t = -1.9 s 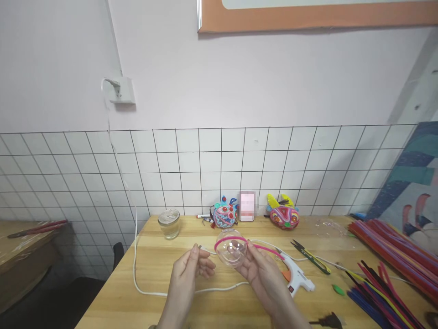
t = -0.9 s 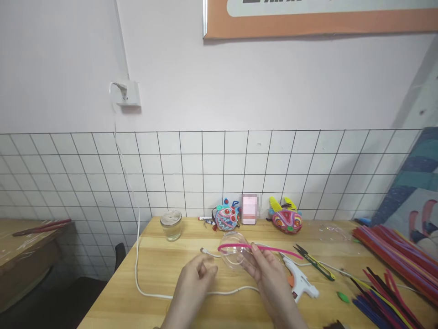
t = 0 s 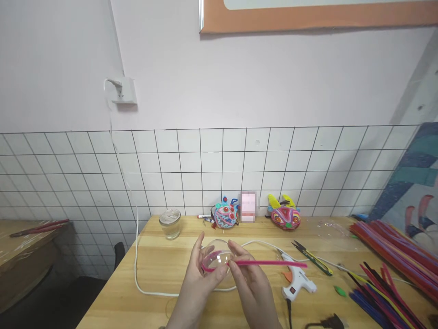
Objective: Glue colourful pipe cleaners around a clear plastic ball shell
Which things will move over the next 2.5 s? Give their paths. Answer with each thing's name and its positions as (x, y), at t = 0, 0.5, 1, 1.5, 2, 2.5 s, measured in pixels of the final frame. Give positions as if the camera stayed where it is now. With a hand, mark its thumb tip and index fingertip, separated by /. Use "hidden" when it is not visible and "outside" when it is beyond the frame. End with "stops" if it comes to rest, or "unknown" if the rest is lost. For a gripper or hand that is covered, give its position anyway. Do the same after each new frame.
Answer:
clear plastic ball shell: (216, 258) (217, 257) (218, 256) (230, 245) (228, 247) (222, 251)
pink pipe cleaner: (242, 262) (243, 266) (245, 265) (250, 247) (249, 248) (246, 256)
left hand: (222, 261)/(201, 235) (221, 259)/(200, 235) (229, 268)/(197, 234) (204, 253)/(202, 259) (199, 244)/(205, 248) (225, 257)/(198, 238)
right hand: (229, 264)/(228, 264) (231, 265)/(228, 264) (236, 262)/(235, 268) (249, 243)/(248, 244) (248, 244)/(244, 244) (238, 251)/(237, 243)

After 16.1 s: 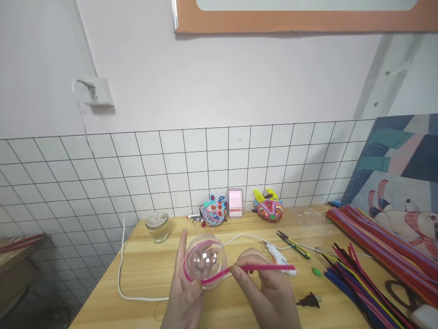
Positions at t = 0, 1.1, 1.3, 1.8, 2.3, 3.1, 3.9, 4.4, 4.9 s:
clear plastic ball shell: (205, 261) (211, 263) (212, 262) (214, 254) (218, 248) (211, 255) (179, 244) (171, 241) (174, 241)
pink pipe cleaner: (229, 271) (225, 273) (225, 272) (223, 256) (225, 258) (210, 275) (186, 257) (180, 239) (174, 232)
large white glue gun: hidden hidden hidden hidden hidden hidden outside (215, 318) (232, 271)
left hand: (198, 271)/(185, 232) (198, 272)/(193, 234) (198, 267)/(195, 234) (197, 253)/(195, 240) (215, 260)/(195, 238) (216, 262)/(185, 237) (180, 249)/(157, 228) (164, 243)/(171, 235) (164, 242)/(177, 231)
right hand: (234, 266)/(234, 275) (229, 261)/(232, 268) (230, 262)/(233, 265) (229, 251)/(231, 256) (227, 253)/(232, 260) (225, 268)/(230, 258) outside unknown

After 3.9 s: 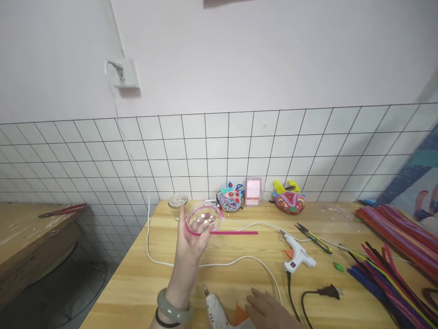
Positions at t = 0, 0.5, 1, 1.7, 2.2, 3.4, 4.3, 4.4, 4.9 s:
pink pipe cleaner: (211, 232) (206, 216) (199, 209) (213, 214) stops
large white glue gun: (219, 315) (236, 287) (259, 250) (249, 249) (243, 254) (243, 250) (241, 252) stops
left hand: (208, 224)/(183, 204) (192, 218)/(198, 212) (191, 218)/(202, 210) (204, 218)/(213, 212) (205, 221)/(210, 217) (206, 221)/(211, 213) stops

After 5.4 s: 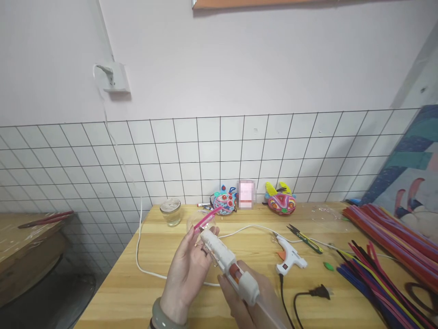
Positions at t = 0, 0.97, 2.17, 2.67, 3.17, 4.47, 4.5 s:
large white glue gun: (229, 263) (230, 262) (236, 257) stops
right hand: (222, 271)/(233, 292) (223, 272)/(234, 292) (230, 269)/(241, 288) stops

